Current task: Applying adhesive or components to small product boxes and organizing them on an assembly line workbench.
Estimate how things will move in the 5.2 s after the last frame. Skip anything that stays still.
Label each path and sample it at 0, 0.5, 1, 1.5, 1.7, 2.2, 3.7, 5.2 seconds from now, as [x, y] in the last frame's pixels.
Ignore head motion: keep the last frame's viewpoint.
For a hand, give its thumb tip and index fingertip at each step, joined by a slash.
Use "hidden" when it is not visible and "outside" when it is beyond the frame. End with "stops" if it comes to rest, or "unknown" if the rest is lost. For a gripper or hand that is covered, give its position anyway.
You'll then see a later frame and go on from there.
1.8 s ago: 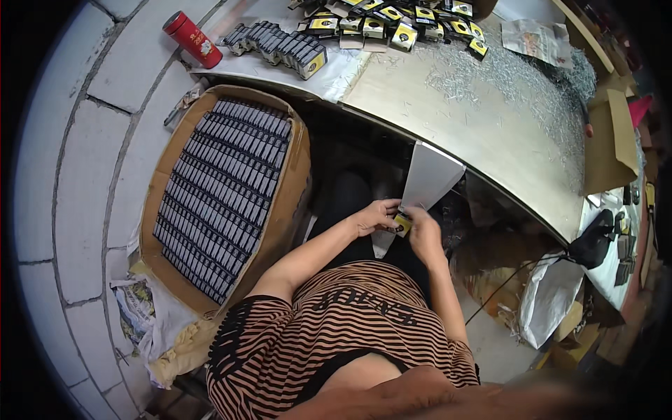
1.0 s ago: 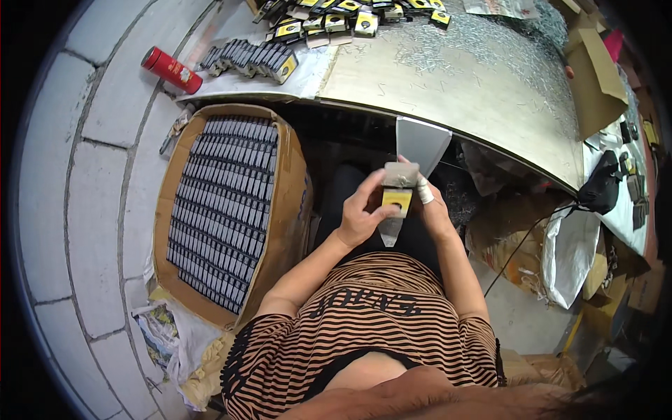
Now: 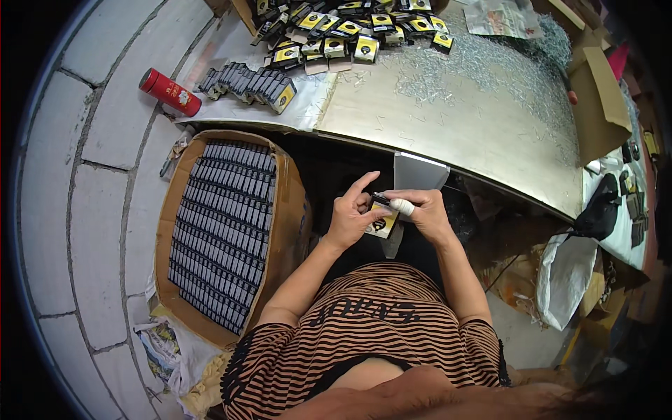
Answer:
small yellow and black box: [381, 219] [338, 153] [300, 98] stops
small yellow and black box: hidden hidden [354, 35] [357, 195] [378, 231] [400, 235] [376, 266] [322, 83]
bunch of small metal pins: hidden hidden [453, 121] [442, 128] [428, 130] [406, 210] hidden hidden
left hand: [387, 211]/[375, 173] [338, 69]/[320, 60] [364, 52]/[340, 36] [357, 193]/[366, 177] [380, 234]/[386, 223] [395, 240]/[404, 220] [384, 259]/[366, 222] [325, 106]/[309, 77]
right hand: [391, 201]/[387, 193] [381, 137]/[377, 116] [464, 122]/[466, 103] [460, 132]/[459, 115] [426, 124]/[425, 105] [431, 200]/[418, 181] [385, 238]/[380, 234] [465, 100]/[462, 95]

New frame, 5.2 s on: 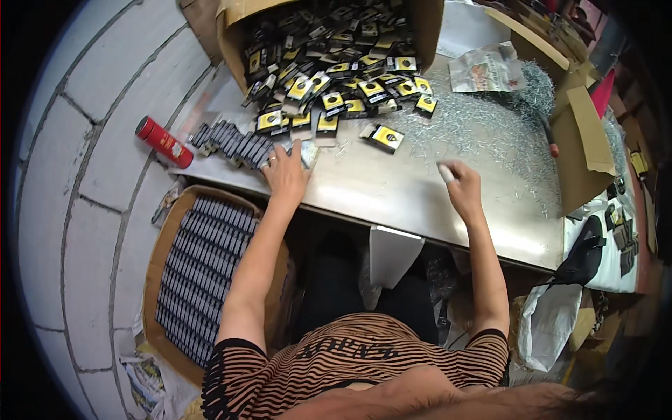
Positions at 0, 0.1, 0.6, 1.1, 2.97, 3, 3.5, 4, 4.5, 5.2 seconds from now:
small yellow and black box: [304, 153] [305, 151] [289, 172] stops
small yellow and black box: [385, 138] [385, 138] [385, 142] [348, 285] [365, 297] [365, 296] [304, 151] [295, 177] stops
small yellow and black box: [270, 122] [270, 122] [270, 122] [270, 122] [270, 122] [270, 122] [270, 122] [274, 116] [343, 251] [379, 299]
bunch of small metal pins: hidden [432, 135] [444, 185] [407, 192] hidden hidden hidden hidden hidden hidden
bunch of small metal pins: hidden hidden hidden hidden hidden hidden hidden [426, 167] [415, 192] [382, 270]
left hand: [308, 174]/[293, 144] [310, 162]/[299, 131] [393, 145]/[386, 130] [356, 283]/[359, 273] [372, 295]/[355, 255] [372, 293]/[355, 253] [314, 162]/[301, 142] [281, 111]/[281, 101] [347, 253]/[347, 228] [370, 305]/[382, 283]
right hand: [442, 168]/[439, 162] [439, 147]/[434, 136] [456, 195]/[448, 178] [415, 191]/[418, 169] [374, 280]/[369, 273] [374, 281]/[369, 273] [362, 207]/[354, 188] [428, 173]/[427, 155] [431, 188]/[431, 175] [403, 261]/[393, 240]

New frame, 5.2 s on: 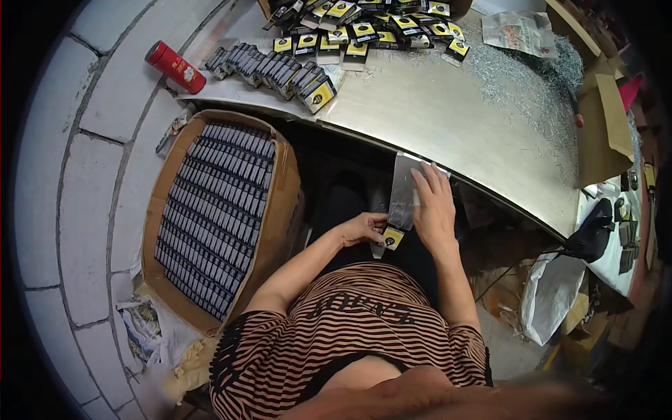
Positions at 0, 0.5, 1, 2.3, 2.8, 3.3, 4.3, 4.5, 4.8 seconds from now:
small yellow and black box: [392, 238] [386, 241] [382, 223] [384, 229] [403, 218] [328, 101] stops
small yellow and black box: [307, 44] [307, 44] [307, 44] [307, 44] [307, 44] [306, 38] [375, 88] [416, 111] [351, 212]
bunch of small metal pins: hidden hidden hidden hidden hidden [489, 87] [470, 121] [453, 112] [445, 140]
left hand: [383, 243]/[397, 222] [384, 248]/[391, 238] [387, 222]/[391, 213] [393, 228]/[374, 180] [411, 212]/[403, 181] [306, 53]/[316, 45] [411, 101]/[389, 83] [420, 125]/[403, 86] [362, 216]/[365, 198]
right hand: [426, 196]/[418, 172] [412, 227]/[407, 216] [397, 224]/[397, 211] [393, 214]/[388, 206] [416, 201]/[409, 193] [495, 109]/[499, 94] [482, 121]/[493, 107] [448, 117]/[451, 97] [454, 131]/[457, 115]

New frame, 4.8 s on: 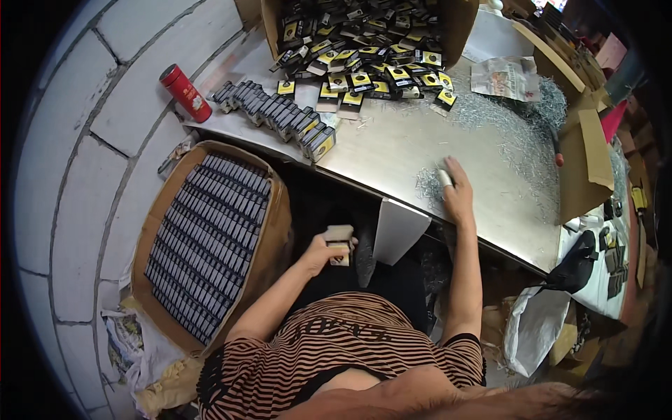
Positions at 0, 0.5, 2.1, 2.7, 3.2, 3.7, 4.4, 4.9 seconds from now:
small yellow and black box: [339, 249] [376, 270] [397, 247] [395, 263] [382, 266] [378, 269] [427, 223] [389, 258]
bunch of small metal pins: [429, 184] [388, 246] hidden hidden hidden hidden hidden hidden
left hand: [350, 253]/[353, 237] [381, 277]/[387, 266] [378, 244]/[383, 225] [385, 267]/[390, 233] [379, 269]/[382, 242] [376, 250]/[377, 217] [413, 206]/[414, 176] [394, 253]/[396, 234]
right hand: [438, 175]/[441, 161] [411, 233]/[405, 211] [417, 235]/[415, 229] [403, 237]/[393, 230] [407, 249]/[393, 218] [403, 247]/[401, 243] [450, 219]/[450, 214] [404, 241]/[402, 225]

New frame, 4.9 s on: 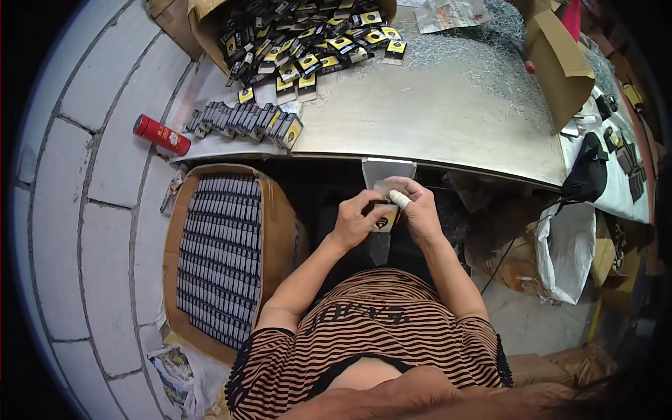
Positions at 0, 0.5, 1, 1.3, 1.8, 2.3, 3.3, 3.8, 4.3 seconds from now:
small yellow and black box: [383, 216] [373, 237] [381, 236] [380, 233] [359, 157] [295, 133] stops
small yellow and black box: [246, 96] [246, 96] [246, 96] [246, 96] [246, 96] [245, 102] [359, 132] [378, 234] [386, 235]
bunch of small metal pins: hidden hidden hidden hidden hidden [503, 96] [448, 114] [389, 143] [381, 218]
left hand: [388, 210]/[382, 191] [379, 234]/[364, 195] [388, 232]/[378, 198] [387, 227]/[381, 192] [360, 147]/[352, 139] [254, 104]/[240, 96] [353, 128]/[355, 116] [377, 240]/[380, 231] [385, 238]/[390, 219]
right hand: [393, 195]/[387, 181] [385, 221]/[380, 213] [392, 217]/[388, 211] [393, 214]/[388, 208] [390, 170]/[386, 148] [513, 113]/[517, 97] [449, 121]/[463, 101] [392, 141]/[387, 121] [413, 212]/[396, 193]

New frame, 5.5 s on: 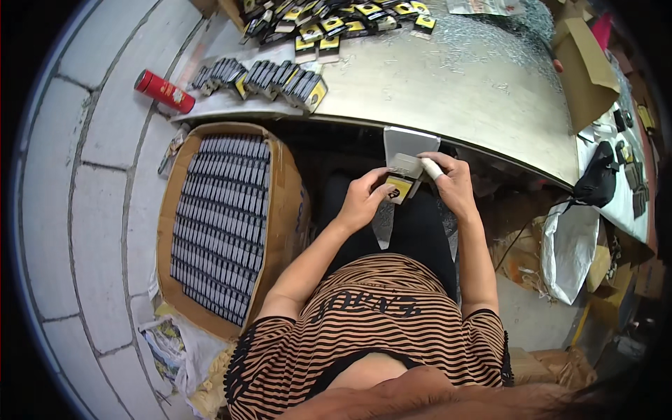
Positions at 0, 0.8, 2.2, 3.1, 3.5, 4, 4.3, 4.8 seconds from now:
small yellow and black box: [399, 187] [397, 190] [324, 90] stops
small yellow and black box: [306, 48] [306, 48] [323, 15] [393, 208] [397, 212] [383, 216] [377, 210] [405, 179]
bunch of small metal pins: hidden hidden [444, 70] [413, 119] [396, 194] hidden hidden hidden
left hand: [391, 187]/[389, 164] [401, 187]/[384, 155] [324, 17]/[323, 11] [400, 206]/[401, 200] [391, 218]/[401, 198] [383, 216]/[386, 204] [380, 220]/[367, 188] [364, 176]/[359, 151]
right hand: [427, 165]/[417, 157] [404, 166]/[400, 164] [438, 92]/[444, 71] [409, 139]/[412, 112] [432, 183]/[419, 166] [416, 198]/[411, 190] [395, 180]/[375, 164] [420, 153]/[417, 151]

